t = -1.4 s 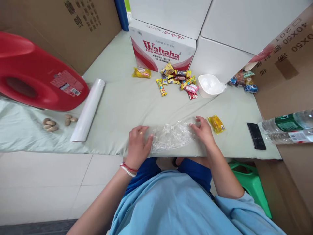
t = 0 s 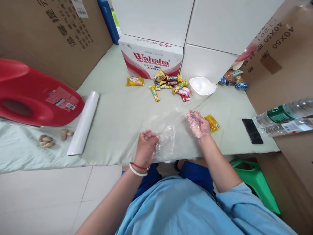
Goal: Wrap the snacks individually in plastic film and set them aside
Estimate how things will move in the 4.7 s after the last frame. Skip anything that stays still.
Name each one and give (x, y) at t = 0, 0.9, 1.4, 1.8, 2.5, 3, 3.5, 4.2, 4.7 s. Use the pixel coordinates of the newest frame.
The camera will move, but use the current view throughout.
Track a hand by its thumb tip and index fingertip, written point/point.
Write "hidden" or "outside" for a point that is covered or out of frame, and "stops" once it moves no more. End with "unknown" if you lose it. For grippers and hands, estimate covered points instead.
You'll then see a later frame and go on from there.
clear plastic film sheet: (169, 134) (168, 130) (169, 129) (164, 128) stops
yellow snack packet with black stripe: (159, 76) (159, 76) (159, 76) (159, 76) (159, 76) hidden hidden (163, 124) (176, 123)
left hand: (159, 137)/(150, 132) (141, 133)/(131, 126) (164, 126)/(165, 117) (155, 124)/(152, 114) (155, 125)/(152, 115) (155, 125)/(152, 115) (155, 125)/(152, 115) (158, 128)/(155, 116) (152, 130)/(150, 119)
right hand: (193, 115)/(197, 114) (191, 121)/(194, 112) (176, 136)/(177, 123) (196, 122)/(194, 119) (180, 95)/(180, 97) (164, 92)/(163, 93) (163, 88)/(163, 82) (165, 128)/(162, 122) (176, 128)/(175, 119)

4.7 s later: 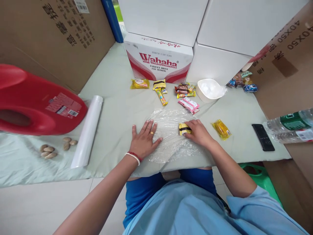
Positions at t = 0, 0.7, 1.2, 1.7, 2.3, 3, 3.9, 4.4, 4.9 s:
clear plastic film sheet: (172, 137) (172, 137) (172, 137) (172, 137) (172, 137) (172, 137) (172, 137) (173, 139) (171, 124)
yellow snack packet with black stripe: (184, 129) (173, 132) stops
brown snack packet: (181, 89) (181, 89) (181, 87) (181, 93) (171, 130) (171, 129) (176, 132) stops
right hand: (185, 134)/(183, 124) (173, 137)/(172, 126) (186, 92)/(184, 90) (180, 97)/(180, 90) (174, 136)/(168, 125) (173, 135)/(167, 124) (181, 137)/(178, 125) (196, 154)/(192, 154) (194, 124)/(193, 126)

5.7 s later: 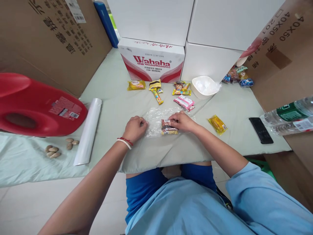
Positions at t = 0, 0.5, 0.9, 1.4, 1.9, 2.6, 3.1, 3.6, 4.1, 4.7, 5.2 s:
clear plastic film sheet: (164, 123) (166, 123) (172, 124) (164, 127) (166, 127) (167, 128) (168, 126) (168, 127) (168, 125) (171, 122) (169, 124)
brown snack packet: (169, 125) (170, 128) (171, 127) (169, 126) (166, 126) (162, 131) (165, 127) (166, 129) (165, 127) (167, 124) (169, 124)
left hand: (146, 123)/(145, 125) (167, 132)/(172, 127) (169, 130)/(169, 132) (167, 133)/(168, 135) (162, 132)/(165, 128) (152, 131)/(148, 123) (154, 130)/(151, 132) (151, 132)/(149, 132) (156, 130)/(153, 129) (165, 126)/(163, 114) (165, 123)/(167, 122)
right hand: (168, 123)/(167, 122) (168, 126)/(168, 124) (168, 116)/(167, 110) (170, 128)/(165, 130) (166, 128)/(165, 122) (167, 135)/(163, 138) (169, 137)/(161, 139) (165, 137)/(160, 129) (166, 138)/(157, 137) (169, 142)/(163, 140) (170, 124)/(167, 120)

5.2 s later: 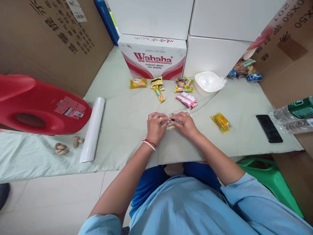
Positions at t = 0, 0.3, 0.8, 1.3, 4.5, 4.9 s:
clear plastic film sheet: hidden hidden hidden hidden (216, 75) (216, 54)
left hand: (167, 121)/(170, 120) (169, 119)/(172, 116) (173, 120)/(169, 117) (180, 120)/(178, 115) unknown
right hand: (173, 122)/(170, 118) (173, 123)/(170, 119) (183, 117)/(184, 117) (182, 122)/(177, 125) (218, 71)/(217, 71) (219, 52)/(220, 56)

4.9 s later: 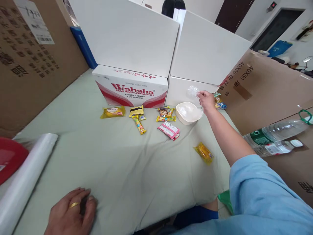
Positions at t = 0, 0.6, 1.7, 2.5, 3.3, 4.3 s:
clear plastic film sheet: (193, 93) (155, 184) (163, 193) (160, 197) (155, 200) (162, 180)
left hand: (94, 198)/(93, 195) (161, 196)/(150, 182) (152, 201)/(143, 192) (135, 191)/(136, 187) (144, 182)/(142, 191) (135, 189)/(130, 193)
right hand: (195, 92)/(196, 94) (159, 190)/(160, 188) (175, 183)/(177, 181) (175, 189)/(175, 175) (172, 187)/(172, 171) (182, 175)/(184, 174)

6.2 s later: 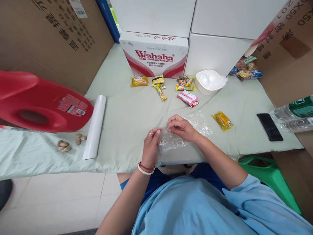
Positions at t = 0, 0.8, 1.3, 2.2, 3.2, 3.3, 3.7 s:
clear plastic film sheet: (183, 132) (173, 146) (185, 148) (176, 135) (166, 120) stops
left hand: (161, 131)/(160, 130) (146, 150)/(141, 137) (174, 133)/(174, 135) (153, 128)/(152, 123) (159, 122)/(155, 112) stops
right hand: (167, 130)/(167, 131) (199, 160)/(194, 162) (209, 157)/(204, 146) (192, 116)/(192, 119) (195, 123)/(193, 119) (200, 112)/(197, 110) (157, 79)/(160, 80)

